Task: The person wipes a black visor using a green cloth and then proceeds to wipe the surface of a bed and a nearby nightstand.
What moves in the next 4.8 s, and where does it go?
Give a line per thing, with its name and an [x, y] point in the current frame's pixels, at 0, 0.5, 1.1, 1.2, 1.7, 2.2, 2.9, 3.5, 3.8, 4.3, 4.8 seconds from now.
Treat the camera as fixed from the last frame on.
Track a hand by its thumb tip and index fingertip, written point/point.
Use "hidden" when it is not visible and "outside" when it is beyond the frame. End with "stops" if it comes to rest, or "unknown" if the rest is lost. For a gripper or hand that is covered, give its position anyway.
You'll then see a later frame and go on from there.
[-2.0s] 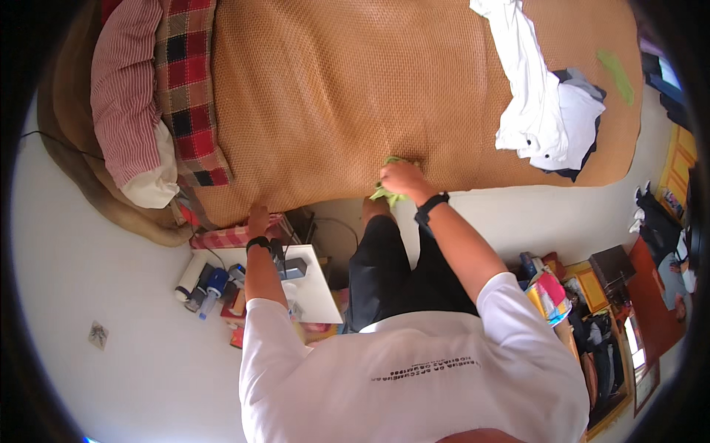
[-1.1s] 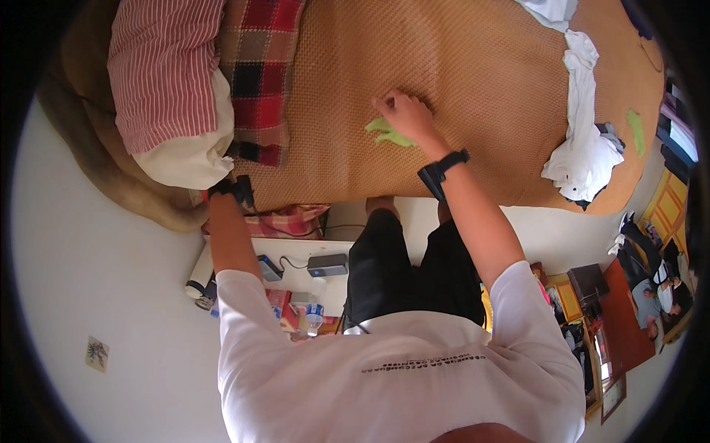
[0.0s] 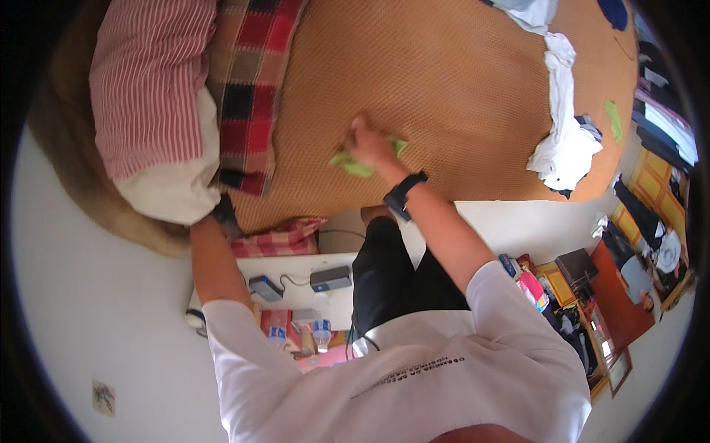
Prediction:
green cloth with yellow tag: [359, 161] [362, 158] [421, 181] [417, 180] [449, 184] [501, 208] [514, 200] [545, 202] [563, 190] [579, 194] [582, 182]
brown woven bed mat: [433, 61] [433, 61] [433, 61] [433, 61] [433, 61] [433, 61] [433, 61] [433, 61] [511, 53] [520, 58] [523, 54]
left hand: [207, 178]/[188, 174] [200, 181]/[181, 177] [188, 199]/[169, 197] [187, 201]/[168, 199] [211, 186]/[191, 179] [406, 183]/[399, 156] [458, 173]/[446, 151] [500, 190]/[487, 179] [490, 185]/[479, 185] [499, 186]/[488, 186] [541, 179]/[529, 179]
right hand: [339, 139]/[355, 122] [356, 144]/[365, 132] [417, 166]/[421, 158] [413, 166]/[417, 159] [458, 179]/[473, 152] [504, 200]/[515, 179] [522, 195]/[523, 182] [551, 189]/[549, 190] [574, 176]/[571, 182] [588, 185]/[586, 187] [590, 174]/[591, 174]

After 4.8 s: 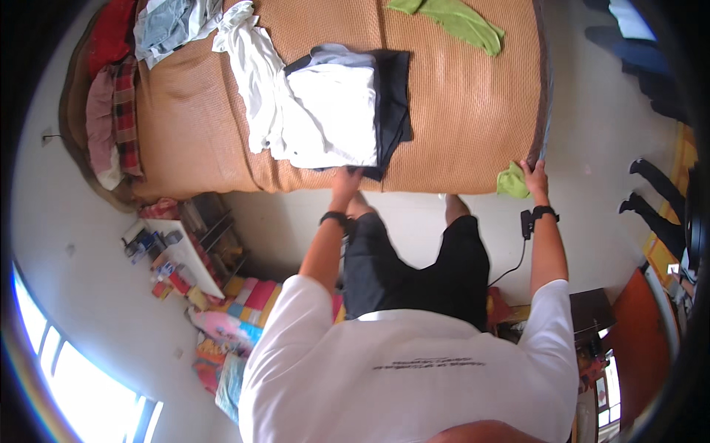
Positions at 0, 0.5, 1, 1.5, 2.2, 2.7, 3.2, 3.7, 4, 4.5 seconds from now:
green cloth with yellow tag: [511, 182] [522, 199] [530, 201] [525, 182] [562, 86] outside outside outside outside outside
brown woven bed mat: [305, 33] [311, 30] [313, 38] [314, 19] [323, 5] [335, 22] [336, 12] [341, 21] [359, 23] [380, 18]
left hand: [369, 170]/[357, 172] [384, 180]/[377, 185] [394, 189]/[394, 197] [425, 177]/[411, 185] [526, 131]/[509, 128] [535, 103]/[530, 108] [538, 108]/[539, 112] [546, 119]/[544, 122] [525, 185]/[528, 172] [539, 183]/[549, 185]
right hand: [522, 165]/[536, 169] [535, 182]/[540, 183] [537, 181]/[545, 176] [531, 161]/[536, 168] [564, 71]/[561, 72] outside outside outside outside outside

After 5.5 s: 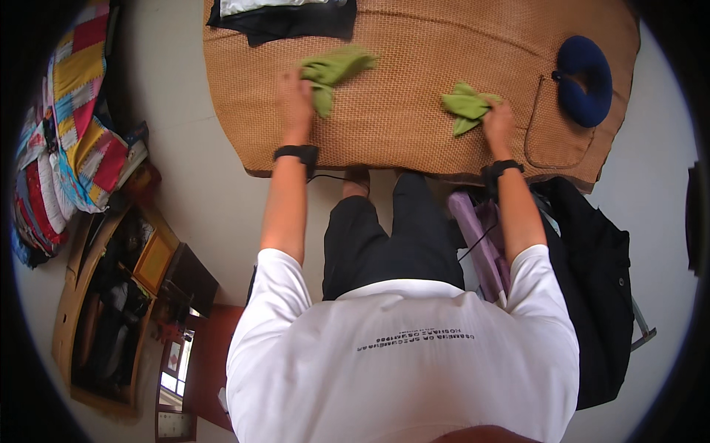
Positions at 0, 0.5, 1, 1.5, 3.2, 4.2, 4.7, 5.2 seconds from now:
green cloth with yellow tag: [466, 106] [387, 83] [463, 63] [406, 80] [346, 85] [452, 98] [348, 87] [460, 125]
long green cloth: [332, 73] [276, 72] stops
left hand: [305, 84]/[299, 71] [291, 104]/[279, 101] [314, 102]/[285, 89] [316, 104]/[287, 88] [326, 103]/[324, 104] [447, 125]/[455, 103] [363, 109]/[342, 89] [434, 154]/[439, 133]
right hand: [490, 110]/[486, 97] [381, 85]/[388, 72] [462, 73]/[461, 51] [398, 83]/[417, 74] [354, 112]/[357, 101] [500, 120]/[507, 103] [494, 116]/[510, 102] [491, 116]/[510, 103]

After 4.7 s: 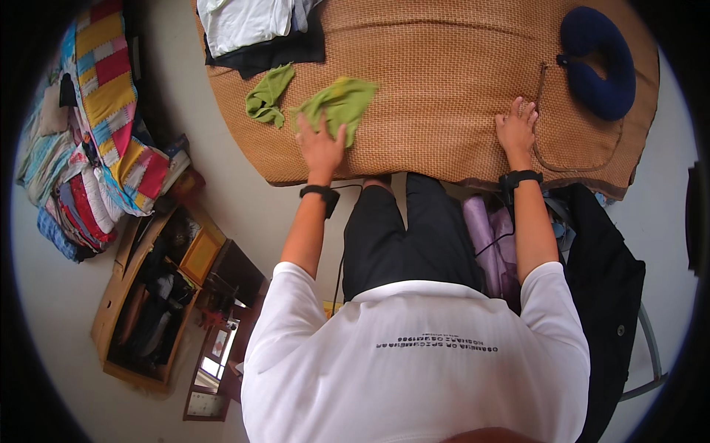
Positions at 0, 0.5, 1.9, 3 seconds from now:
green cloth with yellow tag: [338, 104] [461, 129] [348, 153] [322, 159]
left hand: [355, 124]/[334, 106] [435, 161]/[439, 139] [375, 171]/[367, 158] [311, 170]/[306, 172]
right hand: [502, 115]/[519, 97] [499, 114]/[520, 97] [365, 162]/[356, 146] [337, 141]/[334, 119]

